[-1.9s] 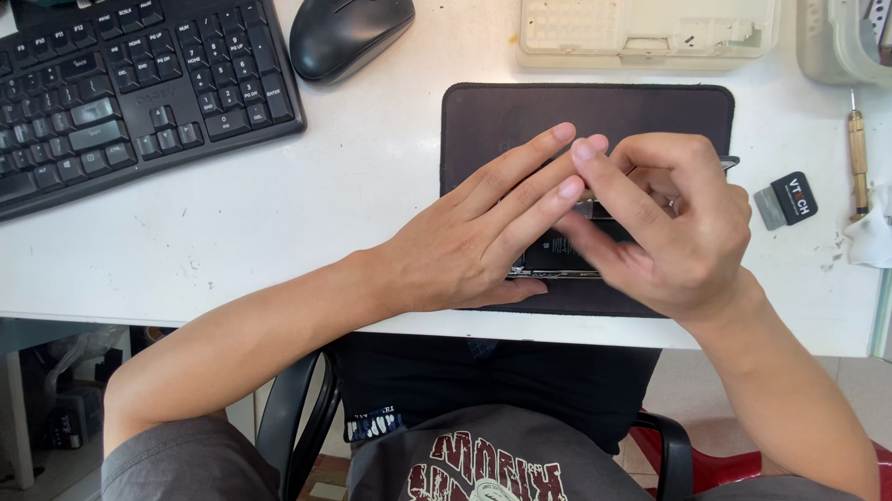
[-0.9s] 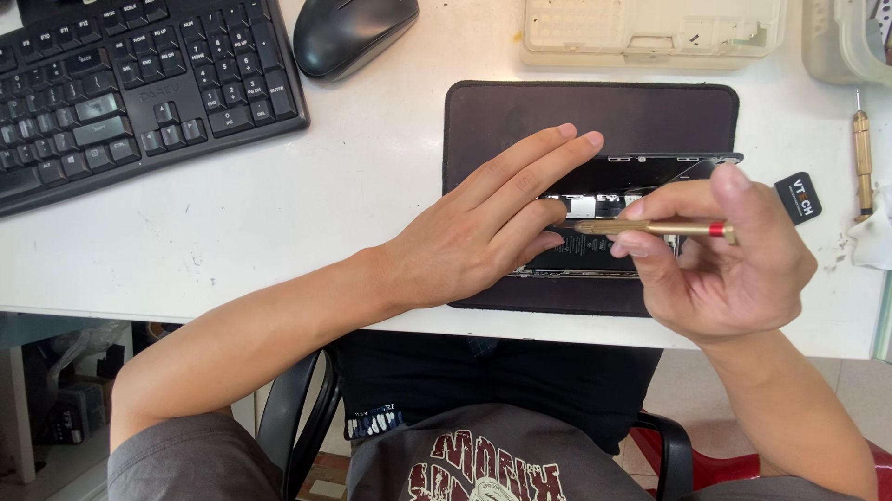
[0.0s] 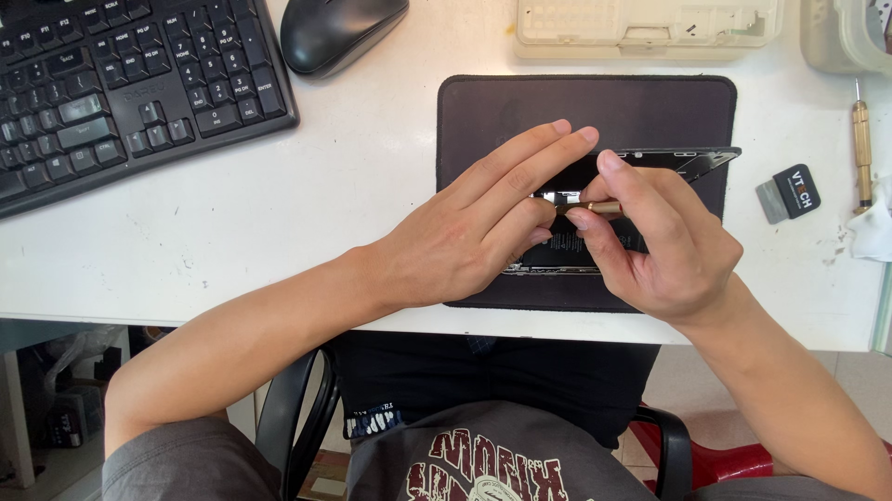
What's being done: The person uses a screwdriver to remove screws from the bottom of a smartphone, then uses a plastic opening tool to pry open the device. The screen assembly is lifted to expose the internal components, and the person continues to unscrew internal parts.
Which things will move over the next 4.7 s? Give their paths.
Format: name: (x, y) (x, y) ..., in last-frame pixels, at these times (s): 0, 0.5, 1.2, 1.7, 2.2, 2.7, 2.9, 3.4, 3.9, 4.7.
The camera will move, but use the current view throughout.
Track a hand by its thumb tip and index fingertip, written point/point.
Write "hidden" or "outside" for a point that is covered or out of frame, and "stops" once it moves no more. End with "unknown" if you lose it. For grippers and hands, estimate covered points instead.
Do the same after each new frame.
gold screwdriver with red band: (602, 209) (588, 219) (585, 212) (597, 214) (648, 224) (643, 214) (633, 208) (627, 207) (595, 217) (617, 207)
right hand: (573, 202)/(606, 159) (558, 217)/(586, 176) (563, 212)/(581, 163) (575, 217)/(620, 162) (621, 229)/(723, 152) (618, 210)/(681, 155) (613, 200)/(657, 150) (603, 197)/(639, 151) (576, 221)/(589, 185) (583, 213)/(622, 158)

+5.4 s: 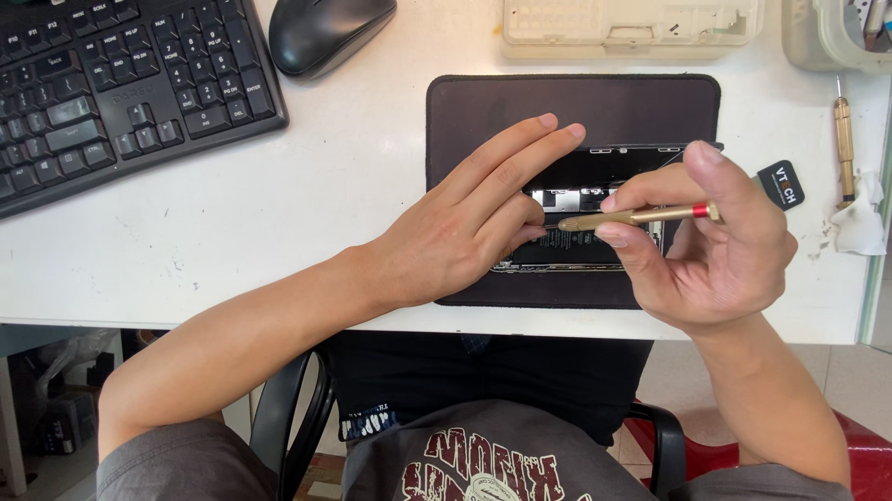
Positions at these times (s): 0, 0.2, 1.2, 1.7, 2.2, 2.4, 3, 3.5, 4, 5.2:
gold screwdriver with red band: (636, 217) (634, 215) (631, 199) (604, 210) (609, 210) (623, 205) (645, 216) (653, 208) (632, 189) (616, 189)
right hand: (606, 227)/(700, 149) (605, 222)/(693, 148) (602, 192)/(637, 146) (572, 226)/(598, 171) (598, 210)/(611, 166) (589, 212)/(629, 161) (617, 224)/(711, 153) (626, 208)/(702, 141) (611, 175)/(645, 136) (595, 198)/(609, 154)

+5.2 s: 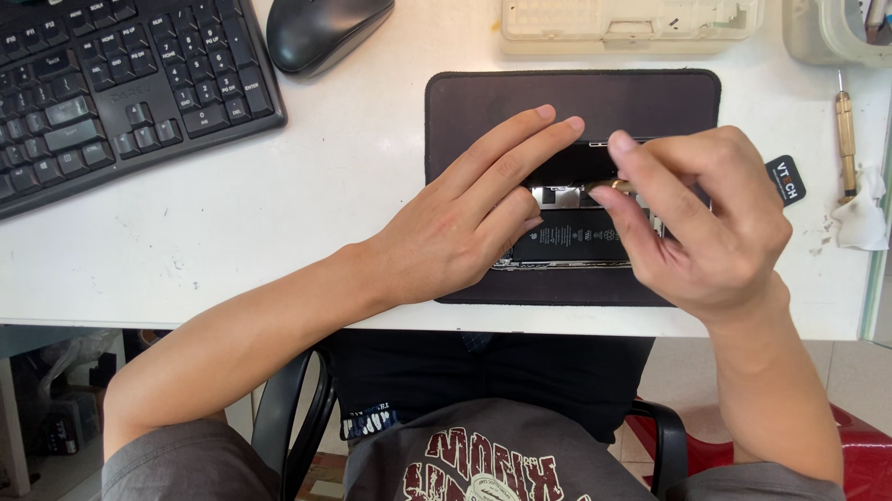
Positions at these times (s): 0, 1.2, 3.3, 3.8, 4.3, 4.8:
gold screwdriver with red band: (619, 185) (669, 204) (678, 224) (677, 228) (681, 224) (646, 265)
opened smartphone with hinged screen: (580, 212) (580, 212) (612, 199) (613, 201) (612, 201) (593, 207)
right hand: (597, 194)/(611, 150) (647, 202)/(718, 136) (681, 168)/(666, 134) (678, 162)/(664, 136) (674, 158)/(670, 131) (628, 199)/(616, 177)

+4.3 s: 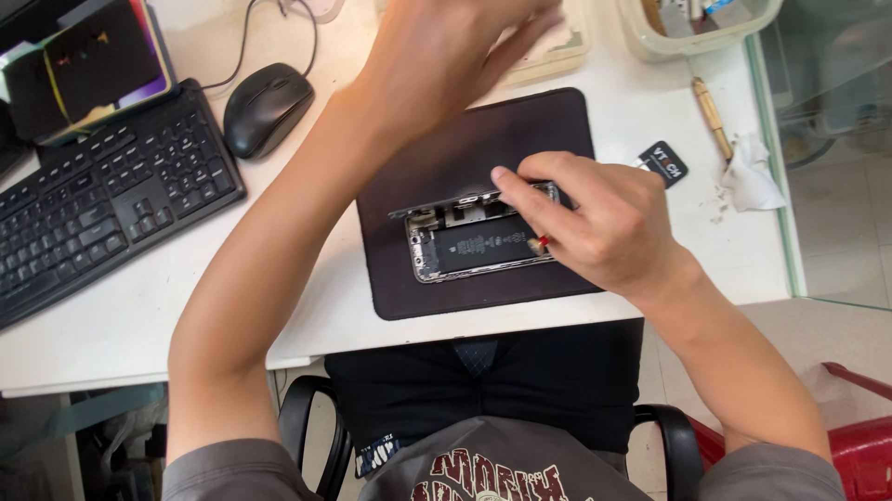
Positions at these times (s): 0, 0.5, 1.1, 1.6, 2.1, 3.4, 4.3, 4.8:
gold screwdriver with red band: (541, 242) (532, 281) (520, 278) (510, 276) (505, 274) (696, 110) (547, 232) (502, 254)
opened smartphone with hinged screen: (482, 234) (480, 242) (470, 246) (467, 248) (468, 248) (479, 245) (480, 251) (465, 255)
small silver metal shield plate: (468, 213) (468, 213) (465, 228) (458, 232) hidden (509, 32) hidden hidden
right hand: (524, 193)/(502, 175) (508, 230)/(489, 215) (514, 230)/(512, 222) (500, 224)/(492, 219) (504, 227)/(498, 223) (636, 126)/(653, 102) (524, 246)/(511, 232) (494, 256)/(488, 241)

